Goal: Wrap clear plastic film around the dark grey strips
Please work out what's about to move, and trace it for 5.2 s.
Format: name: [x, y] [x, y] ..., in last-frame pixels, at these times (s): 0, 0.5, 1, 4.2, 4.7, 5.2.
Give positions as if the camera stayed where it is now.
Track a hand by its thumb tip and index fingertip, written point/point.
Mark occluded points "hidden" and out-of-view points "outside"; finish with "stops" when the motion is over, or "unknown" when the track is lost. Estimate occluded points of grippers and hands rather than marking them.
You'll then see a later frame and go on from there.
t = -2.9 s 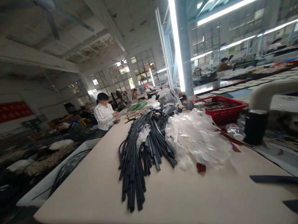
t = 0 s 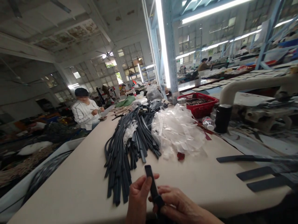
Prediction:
dark grey strip: [156, 196] [164, 199] [168, 189] [253, 156] stops
clear plastic film sleeve: hidden hidden hidden [181, 152] [183, 173] [181, 183]
left hand: [150, 175]/[156, 176] [157, 183]/[160, 183] [167, 198]/[170, 203] unknown
right hand: [158, 208]/[154, 218] [167, 182]/[160, 183] [165, 164]/[158, 168] [189, 164]/[187, 168] [195, 200]/[194, 205] [195, 198]/[193, 210]

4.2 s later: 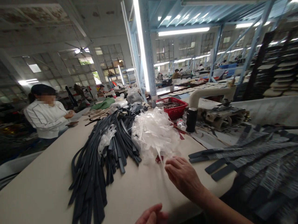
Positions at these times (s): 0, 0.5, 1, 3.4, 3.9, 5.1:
clear plastic film sleeve: [160, 156] [162, 178] [160, 189] hidden outside outside
dark grey strip: hidden hidden hidden [111, 156] [109, 181] [119, 186]
right hand: [167, 167]/[166, 171] [173, 206]/[173, 212] [174, 204]/[172, 217] [109, 175]/[107, 178] [111, 197]/[108, 205] outside/[98, 221]

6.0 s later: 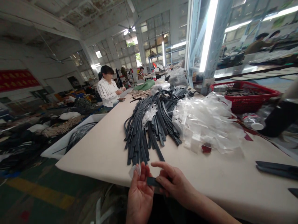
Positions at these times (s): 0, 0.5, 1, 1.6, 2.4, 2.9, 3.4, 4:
clear plastic film sleeve: [133, 173] [133, 178] [124, 180] [114, 181] [113, 188] [112, 185] [118, 188] [125, 188]
dark grey strip: [161, 157] [165, 157] [167, 158] [174, 156] [169, 163] [167, 164] [152, 189] [163, 194]
right hand: [157, 177]/[151, 167] [152, 178]/[146, 170] [149, 179]/[143, 169] [154, 174]/[145, 164] [142, 186]/[134, 177] [146, 191]/[134, 176] [156, 188]/[143, 173] [175, 208]/[160, 196]

